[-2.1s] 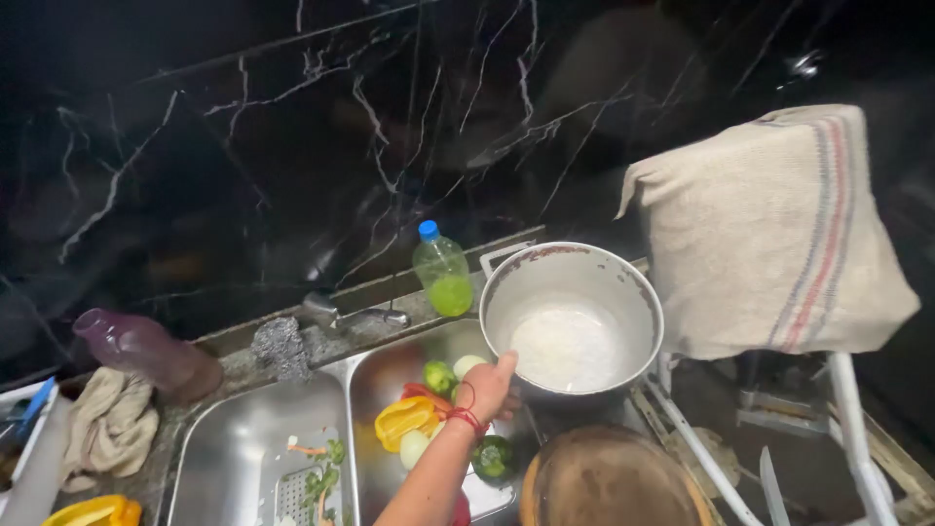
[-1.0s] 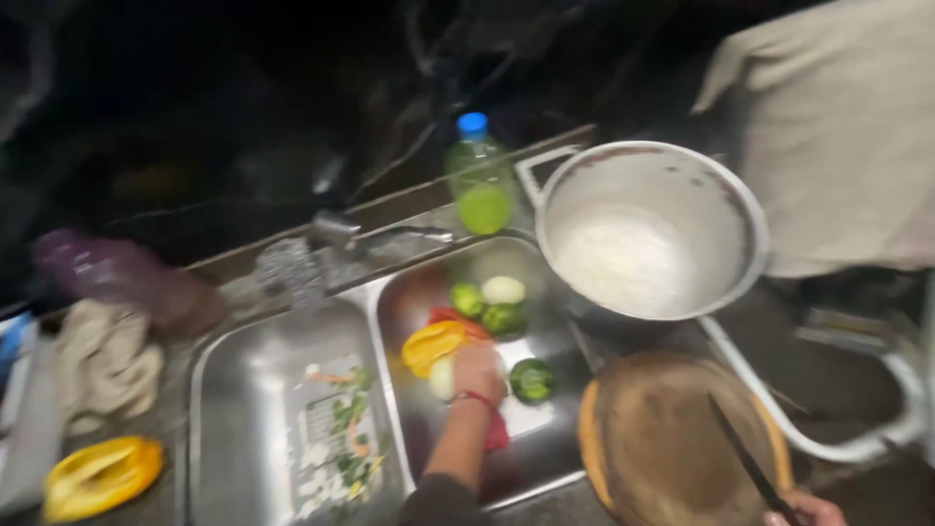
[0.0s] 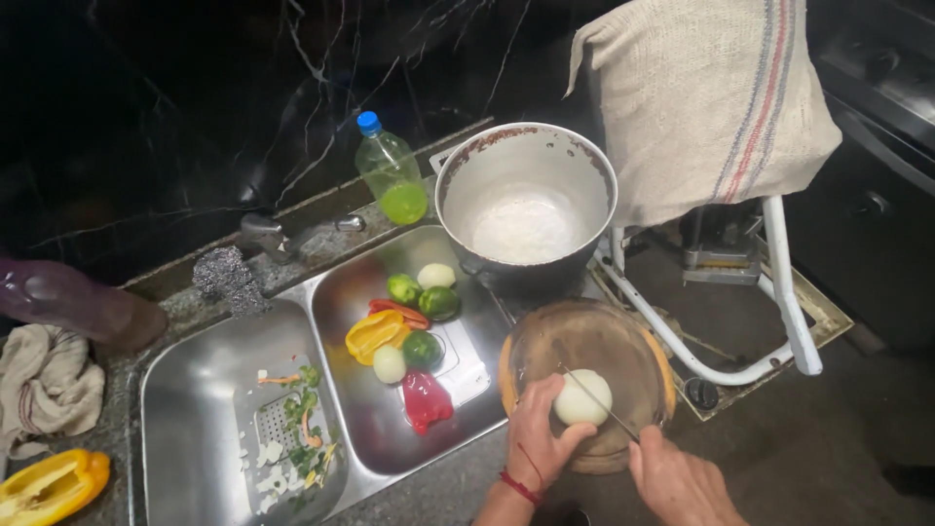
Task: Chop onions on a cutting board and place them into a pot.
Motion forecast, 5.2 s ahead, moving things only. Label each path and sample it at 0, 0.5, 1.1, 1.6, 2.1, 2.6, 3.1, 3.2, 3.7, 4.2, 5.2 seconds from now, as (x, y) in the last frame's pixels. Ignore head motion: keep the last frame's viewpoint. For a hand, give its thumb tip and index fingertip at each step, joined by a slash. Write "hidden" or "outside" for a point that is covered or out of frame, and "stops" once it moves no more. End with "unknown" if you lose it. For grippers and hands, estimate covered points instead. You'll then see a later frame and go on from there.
kitchen knife: (606, 406) (596, 408) (710, 439) (684, 408) (672, 396) (638, 383) (642, 397) (638, 394) (651, 404) (651, 389) (650, 401)
large peeled onion: (583, 399) (585, 397) (607, 363) (596, 393) (604, 392) (592, 380) (592, 382) (591, 383) (599, 396) (600, 388) (602, 389)
left hand: (592, 429)/(562, 381) (598, 428)/(566, 381) (578, 375)/(592, 340) (599, 392)/(581, 360) (607, 408)/(597, 375) (591, 400)/(592, 368) (590, 401)/(590, 372) (590, 401)/(589, 372) (598, 412)/(594, 385) (596, 410)/(599, 377) (595, 409)/(586, 379)
right hand: (635, 454)/(654, 453) (618, 456)/(632, 455) (694, 465)/(704, 457) (680, 465)/(686, 464) (662, 448)/(680, 460) (628, 446)/(643, 454) (635, 456)/(651, 465) (625, 452)/(643, 462) (640, 459)/(657, 468) (646, 445)/(663, 450) (644, 453)/(656, 455)

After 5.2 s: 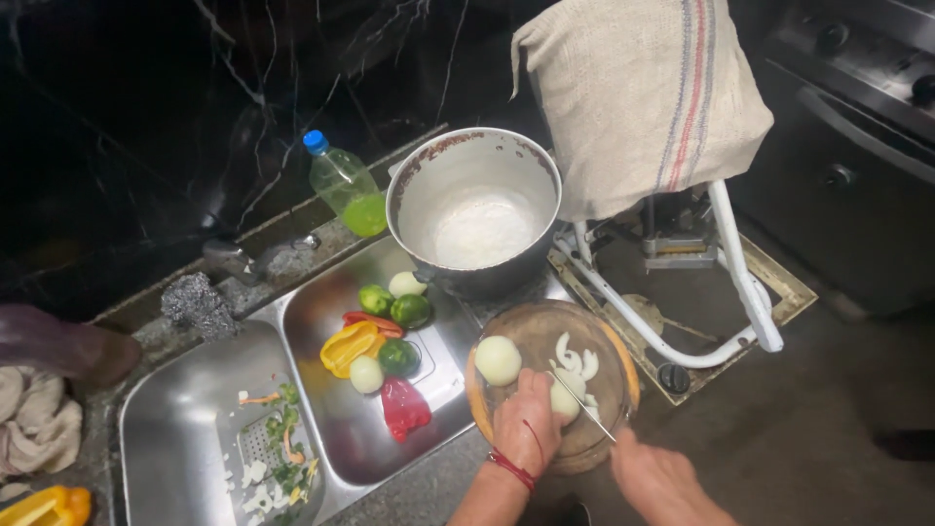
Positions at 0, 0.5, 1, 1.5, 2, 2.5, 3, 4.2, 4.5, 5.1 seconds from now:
kitchen knife: (586, 408) (579, 402) (563, 390) (567, 402) (579, 417) (587, 419) (586, 429) (577, 423) (571, 414) (570, 409)
left hand: (561, 415)/(549, 386) (561, 416)/(547, 391) (563, 416)/(545, 395) (563, 414)/(543, 394) (561, 415)/(542, 396) (559, 418)/(544, 392) (555, 412)/(541, 394) (552, 415)/(537, 394) (541, 415)/(534, 397) (549, 412)/(539, 395)
right hand: (618, 454)/(631, 455) (612, 455)/(620, 452) (599, 438)/(605, 428) (600, 449)/(607, 442) (614, 474)/(625, 474) (618, 475)/(639, 474) (623, 483)/(640, 483) (604, 469)/(613, 468) (606, 467)/(620, 467) (601, 458)/(606, 450)

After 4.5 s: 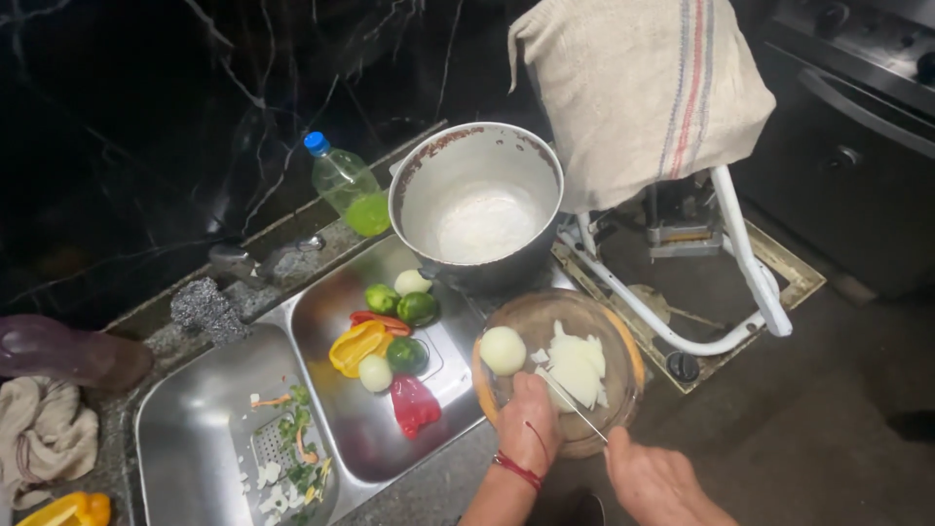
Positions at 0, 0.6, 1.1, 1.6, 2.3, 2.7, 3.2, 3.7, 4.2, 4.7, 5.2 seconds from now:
kitchen knife: (576, 408) (574, 403) (592, 396) (584, 406) (579, 414) (573, 415) (591, 432) (586, 413) (572, 413) (562, 403) (563, 404)
left hand: (546, 409)/(539, 391) (555, 405)/(544, 389) (557, 401)/(556, 374) (561, 405)/(556, 379) (560, 404)/(556, 381) (558, 406)/(555, 382) (559, 412)/(557, 392) (543, 422)/(549, 400) (543, 424)/(547, 410) stops
right hand: (612, 460)/(626, 459) (606, 450)/(611, 443) (618, 443)/(634, 448) (610, 451)/(626, 455) (594, 454)/(607, 459) (590, 458)/(598, 456) (610, 481)/(629, 473) (614, 483)/(611, 436) (617, 485)/(602, 443) (602, 473)/(582, 428) (602, 472)/(586, 433)

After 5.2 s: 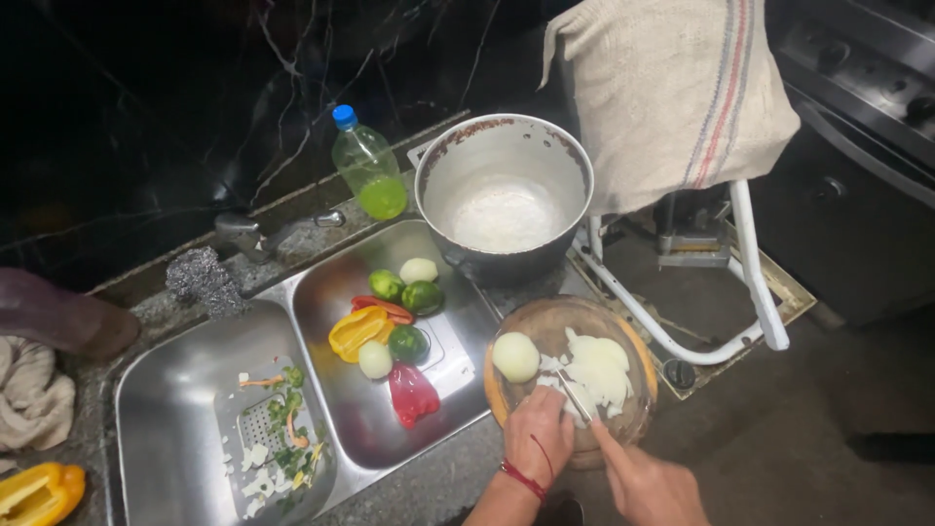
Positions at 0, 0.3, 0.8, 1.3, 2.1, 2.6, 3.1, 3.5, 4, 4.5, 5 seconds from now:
kitchen knife: (576, 397) (565, 394) (586, 399) (573, 411) (577, 406) (572, 394) (568, 390) (563, 405) (553, 392) (559, 408) (563, 401)
peeled onion half: (514, 357) (514, 357) (514, 357) (514, 357) (526, 359) (553, 389) (553, 392) (551, 393) (549, 394) stops
left hand: (565, 416)/(564, 402) (562, 416)/(563, 404) (553, 414)/(559, 407) (564, 408)/(562, 407) (527, 372)/(523, 338) (547, 411)/(544, 384) (547, 412)/(542, 383) (547, 404)/(541, 380) (546, 396)/(542, 383) (539, 398)/(536, 381) (534, 399)/(530, 379)
right hand: (612, 466)/(599, 427) (608, 467)/(593, 423) (619, 468)/(609, 430) (613, 480)/(595, 433) (613, 469)/(605, 429) (602, 467)/(593, 428) (594, 462)/(589, 425) (580, 470)/(575, 432) (573, 457)/(568, 416) (586, 478)/(578, 435) (591, 476)/(584, 434)

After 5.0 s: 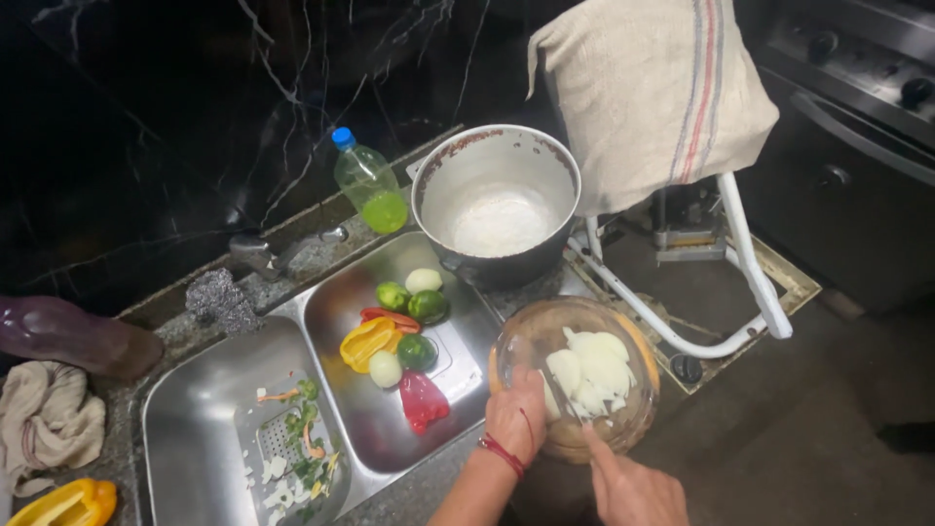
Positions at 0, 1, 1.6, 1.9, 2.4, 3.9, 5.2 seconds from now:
kitchen knife: (567, 400) (551, 398) (551, 398) (553, 411) (565, 419) (559, 400) (544, 405)
left hand: (538, 399)/(533, 380) (533, 401)/(531, 384) (532, 402)/(528, 388) (530, 402)/(527, 390) (527, 403)/(523, 389) (540, 403)/(533, 399) (528, 403)/(529, 397)
right hand: (598, 474)/(589, 432) (573, 463)/(568, 420) (572, 466)/(567, 423) (586, 478)/(577, 434) (594, 489)/(582, 445) (591, 465)/(581, 426) (570, 472)/(559, 435)

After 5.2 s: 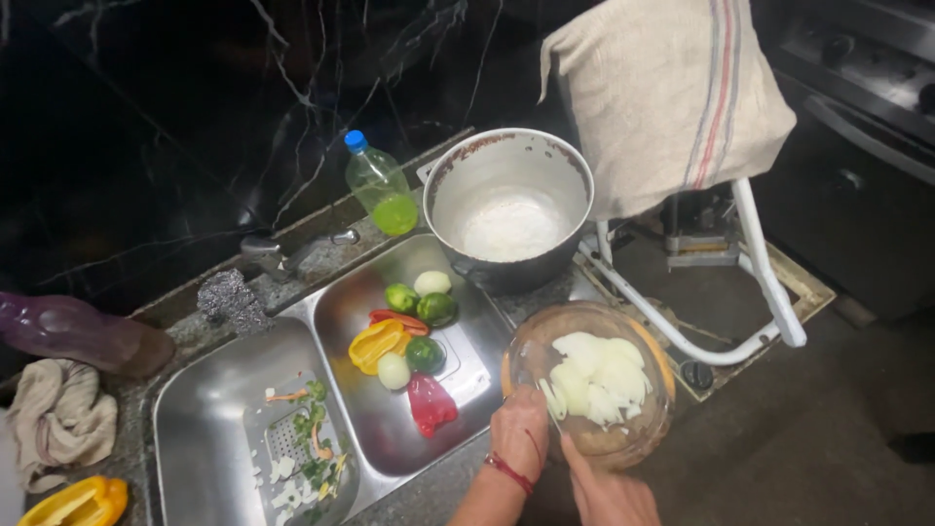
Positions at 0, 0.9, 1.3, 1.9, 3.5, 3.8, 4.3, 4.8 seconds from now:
kitchen knife: (554, 413) (779, 329) (508, 272) (498, 220) (796, 379) (711, 372) (672, 376) (601, 381)
round wooden cutting board: (589, 386) (564, 384) (442, 200) (438, 166) (580, 363) stops
large peeled onion: (599, 377) (569, 390) (464, 201) (527, 231) stops
small peeled onion: (393, 371) (393, 371) hidden hidden (380, 373) (404, 341) (572, 365) (574, 363)
left hand: (538, 410)/(540, 405) (456, 384)/(472, 383) (385, 210)/(377, 193) (408, 163)/(388, 141) (397, 371)/(397, 358) (421, 354)/(411, 342) (584, 395)/(567, 352) (589, 387)/(567, 351)
right hand: (579, 481)/(569, 444) (796, 383)/(789, 369) (543, 316)/(536, 273) (521, 260)/(517, 228) (775, 422)/(776, 389) (732, 433)/(738, 422) (702, 444)/(702, 428) (631, 428)/(647, 427)

